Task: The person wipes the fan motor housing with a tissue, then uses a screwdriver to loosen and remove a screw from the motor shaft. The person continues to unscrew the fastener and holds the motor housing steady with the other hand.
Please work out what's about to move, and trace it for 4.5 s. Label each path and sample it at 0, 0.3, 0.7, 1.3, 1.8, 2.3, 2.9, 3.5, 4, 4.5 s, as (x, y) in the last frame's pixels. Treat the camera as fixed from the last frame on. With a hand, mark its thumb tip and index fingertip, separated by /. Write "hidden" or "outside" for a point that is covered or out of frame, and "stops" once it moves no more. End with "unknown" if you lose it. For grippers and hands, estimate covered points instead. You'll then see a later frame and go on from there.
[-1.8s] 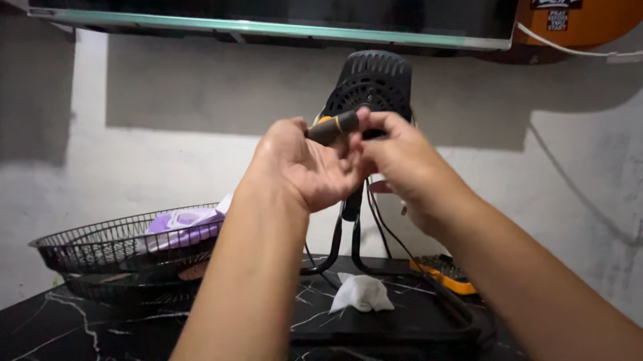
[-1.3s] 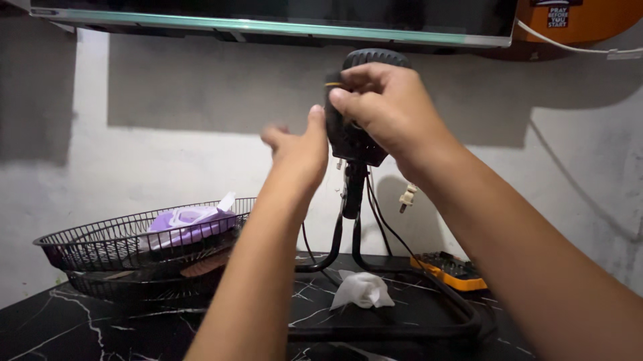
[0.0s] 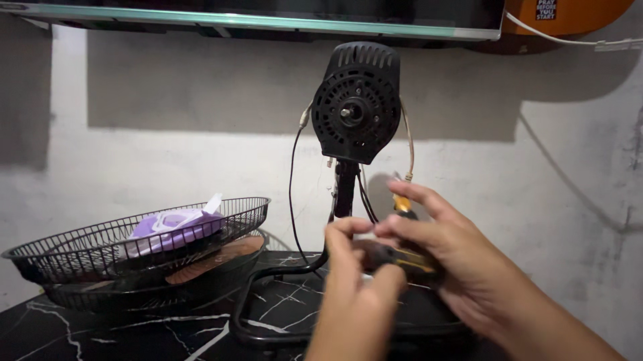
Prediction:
orange and black T-handle screwdriver: (402, 241) (427, 290) (413, 302) (427, 285) (478, 270) (503, 242) (470, 246) (466, 250) (472, 242) (486, 249)
orange screwdriver bit case: (442, 272) (442, 272) (442, 272) (442, 272) (442, 272) (442, 272) (481, 250) (475, 249) (479, 247) (501, 261)
left hand: (396, 267)/(371, 226) (359, 160)/(298, 129) (379, 126)/(305, 86) (381, 242)/(396, 240) (426, 209)/(443, 220) (442, 216)/(441, 222) (446, 241)/(445, 240) (424, 254)/(429, 253) (435, 263)/(439, 264) (450, 276)/(459, 275)
right hand: (395, 219)/(394, 193) (404, 285)/(394, 257) (402, 296)/(388, 285) (418, 288)/(411, 288) (471, 259)/(449, 265) (481, 234)/(487, 241) (456, 248)/(458, 253) (452, 253)/(457, 252) (458, 246)/(462, 248) (471, 255)/(473, 261)

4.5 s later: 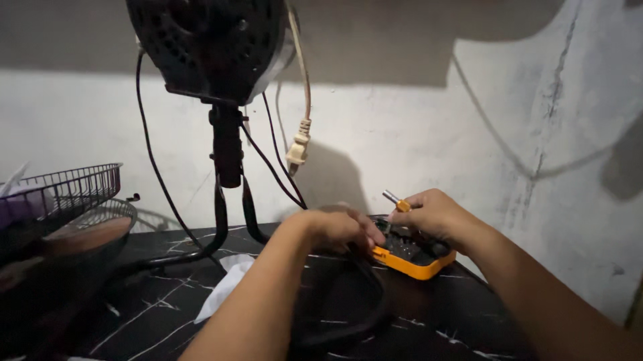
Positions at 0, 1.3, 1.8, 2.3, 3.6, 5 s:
orange and black T-handle screwdriver: (408, 210) (398, 213) (406, 211) (399, 215) (395, 212) (287, 170)
orange screwdriver bit case: (410, 252) (405, 248) (404, 249) (404, 249) (407, 250) (376, 281)
left hand: (367, 245)/(378, 243) (367, 249)/(370, 236) (373, 234)/(371, 232) (380, 237)/(374, 231) (380, 236)/(375, 232) (130, 27)/(162, 44)
right hand: (392, 218)/(395, 224) (385, 224)/(387, 226) (394, 223)/(397, 226) (385, 228)/(388, 229) (384, 230)/(388, 229) (218, 58)/(235, 135)

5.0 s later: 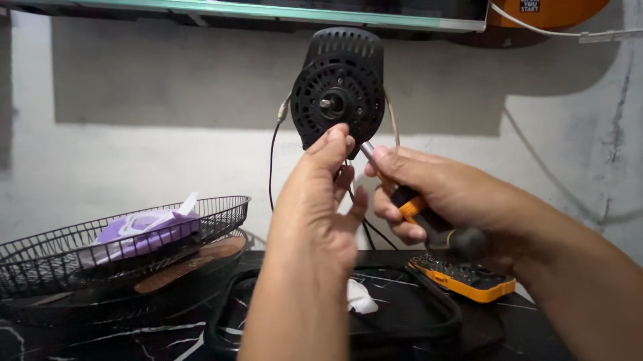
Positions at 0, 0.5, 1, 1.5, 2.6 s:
orange and black T-handle screwdriver: (412, 206) (430, 206) (442, 211) (395, 192) (403, 83)
small metal screwdriver bit: hidden (372, 137) (383, 146) (364, 134) (351, 84)
left hand: (334, 134)/(342, 139) (364, 130)/(367, 121) (381, 142)/(394, 145) (357, 120)/(361, 121) (320, 130)/(330, 133)
right hand: (380, 149)/(379, 185) (385, 153)/(387, 183) (403, 154)/(399, 190) (408, 173)/(388, 196) (404, 80)/(415, 69)

